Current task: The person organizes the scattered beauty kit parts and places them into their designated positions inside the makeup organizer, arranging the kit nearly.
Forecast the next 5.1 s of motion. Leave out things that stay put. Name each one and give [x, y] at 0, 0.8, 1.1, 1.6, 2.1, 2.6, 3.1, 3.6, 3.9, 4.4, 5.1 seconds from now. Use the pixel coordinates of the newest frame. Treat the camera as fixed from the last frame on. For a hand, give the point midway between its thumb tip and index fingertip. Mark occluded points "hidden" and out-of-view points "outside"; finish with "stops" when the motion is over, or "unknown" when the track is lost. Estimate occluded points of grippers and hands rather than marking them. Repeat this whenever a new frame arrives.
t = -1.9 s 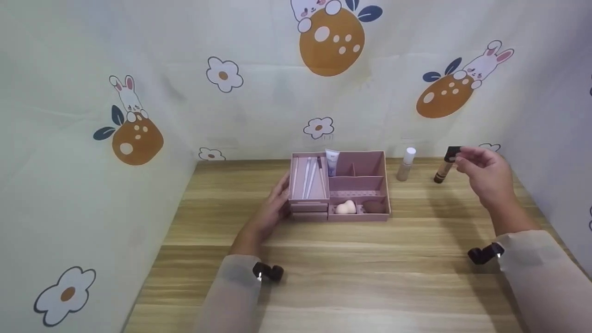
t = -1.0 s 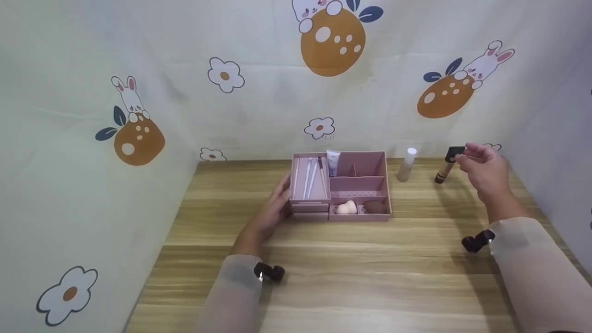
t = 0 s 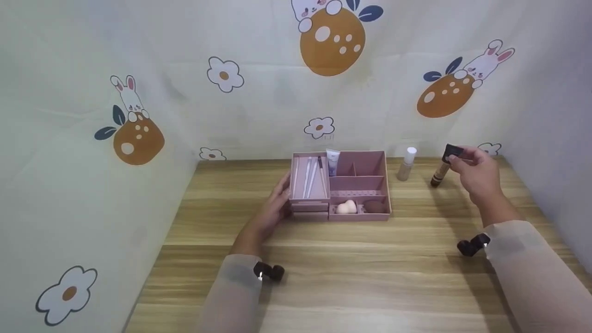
black and beige makeup tube: [444, 166] [428, 166] [412, 165] [391, 164] [369, 153] [350, 159] [347, 164] stops
right hand: [447, 157] [431, 156] [416, 155] [395, 154] [372, 144] [351, 151] [346, 158] [347, 156] [353, 154] [373, 157] [399, 162]

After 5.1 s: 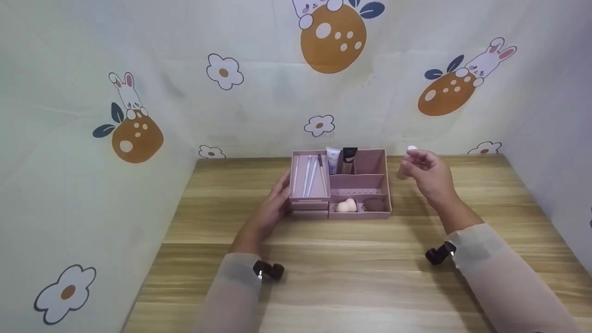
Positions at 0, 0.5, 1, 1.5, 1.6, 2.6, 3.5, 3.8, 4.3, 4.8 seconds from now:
foundation bottle with white cap: [405, 163] [405, 163] [407, 163] [407, 162] [407, 162] [403, 153] [380, 150] [376, 152] [372, 157] [372, 163]
right hand: [399, 161] [414, 159] [410, 158] [404, 158] [404, 158] [399, 148] [379, 142] [375, 143] [372, 148] [371, 155]

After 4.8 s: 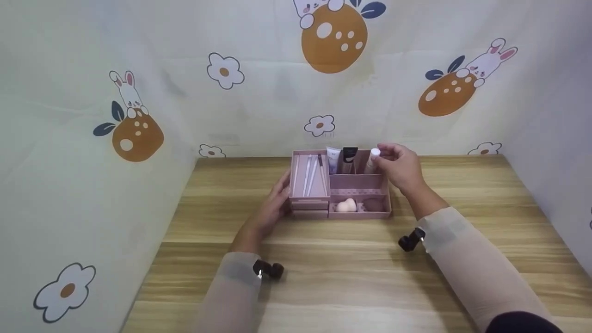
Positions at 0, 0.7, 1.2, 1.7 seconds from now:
right hand: [371, 155] [370, 161] [377, 156] [397, 159]

